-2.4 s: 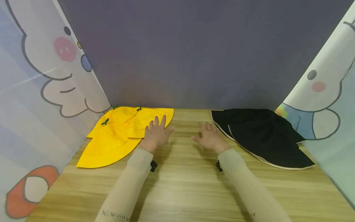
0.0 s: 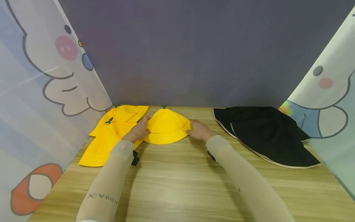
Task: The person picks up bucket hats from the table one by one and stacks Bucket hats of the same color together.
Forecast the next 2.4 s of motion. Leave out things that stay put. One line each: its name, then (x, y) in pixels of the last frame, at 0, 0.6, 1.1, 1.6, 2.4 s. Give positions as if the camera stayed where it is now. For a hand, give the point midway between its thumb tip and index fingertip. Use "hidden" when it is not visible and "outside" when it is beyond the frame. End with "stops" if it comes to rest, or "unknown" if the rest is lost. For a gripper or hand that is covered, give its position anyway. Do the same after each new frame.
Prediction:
yellow bucket hat with green sprout: (168, 126) (179, 129) (189, 136) (194, 141) (194, 145)
left hand: (148, 125) (162, 127) (173, 132) (177, 140) (178, 147)
right hand: (187, 126) (199, 128) (209, 136) (215, 145) (210, 154)

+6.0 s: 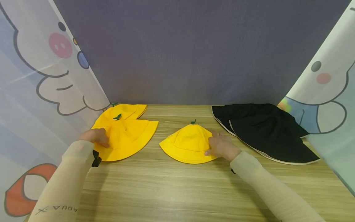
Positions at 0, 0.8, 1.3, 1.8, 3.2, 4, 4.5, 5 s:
yellow bucket hat with green sprout: (124, 139) (140, 136) (141, 136) (141, 135) (143, 137) (141, 132) (150, 126) (167, 126)
left hand: (100, 143) (117, 142) stops
right hand: (208, 152) (210, 152) (206, 145) (178, 130) (160, 128) (164, 126) (177, 123) (195, 123)

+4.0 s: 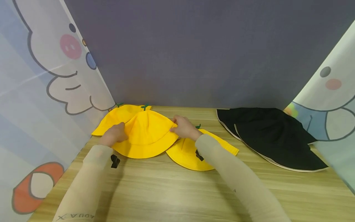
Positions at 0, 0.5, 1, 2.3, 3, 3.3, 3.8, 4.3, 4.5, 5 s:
yellow bucket hat with green sprout: (193, 151) (193, 151) (193, 151) (193, 151) (202, 170) (196, 168) hidden hidden hidden hidden
yellow bucket hat with green sprout: (146, 133) (156, 128) (172, 128) (202, 145) (204, 149) (198, 147) (194, 144) stops
right hand: (169, 128) (182, 125) (200, 125) (231, 145) (231, 148) (224, 146) (219, 147) (207, 151) stops

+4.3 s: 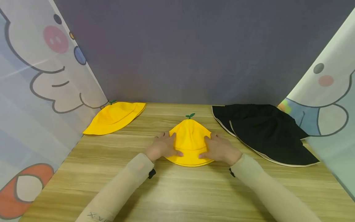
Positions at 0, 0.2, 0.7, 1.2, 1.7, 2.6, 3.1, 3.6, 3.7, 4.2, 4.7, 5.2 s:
yellow bucket hat with green sprout: (190, 142) (190, 143) (189, 142) (187, 142) (187, 142) (187, 142) (187, 142) (187, 142) (187, 142) (188, 143) (189, 146) (185, 149)
yellow bucket hat with green sprout: (114, 117) (114, 117) (114, 117) (114, 117) (116, 115) (122, 117) (136, 120) (141, 123) (140, 124) (141, 126) (142, 127) (144, 129)
left hand: (178, 145) (179, 145) (172, 139) (148, 123) (116, 119) (110, 128) (121, 130) (116, 131) (116, 133) (116, 136) (119, 137) (121, 136)
right hand: (203, 149) (203, 151) (202, 151) (201, 149) (201, 149) (202, 150) (202, 150) (202, 149) (202, 149) (203, 149) (206, 152) (195, 140)

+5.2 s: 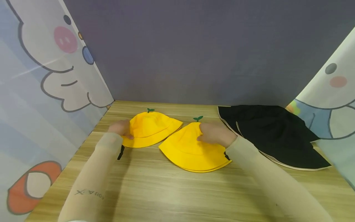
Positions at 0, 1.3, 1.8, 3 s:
yellow bucket hat with green sprout: (151, 128) (150, 129) (151, 128) (163, 113)
left hand: (127, 136) (127, 134) (128, 133) (131, 112)
right hand: (201, 140) (172, 128) (170, 122) (189, 115)

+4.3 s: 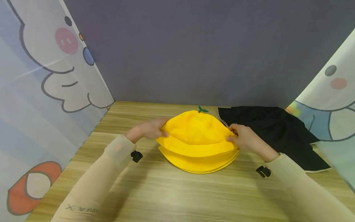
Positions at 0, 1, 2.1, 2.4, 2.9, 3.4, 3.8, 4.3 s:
yellow bucket hat with green sprout: (199, 163) (199, 163) (198, 172) hidden hidden hidden hidden hidden
yellow bucket hat with green sprout: hidden (199, 145) (195, 147) (194, 146) (187, 143) (177, 139) (170, 135) (153, 127)

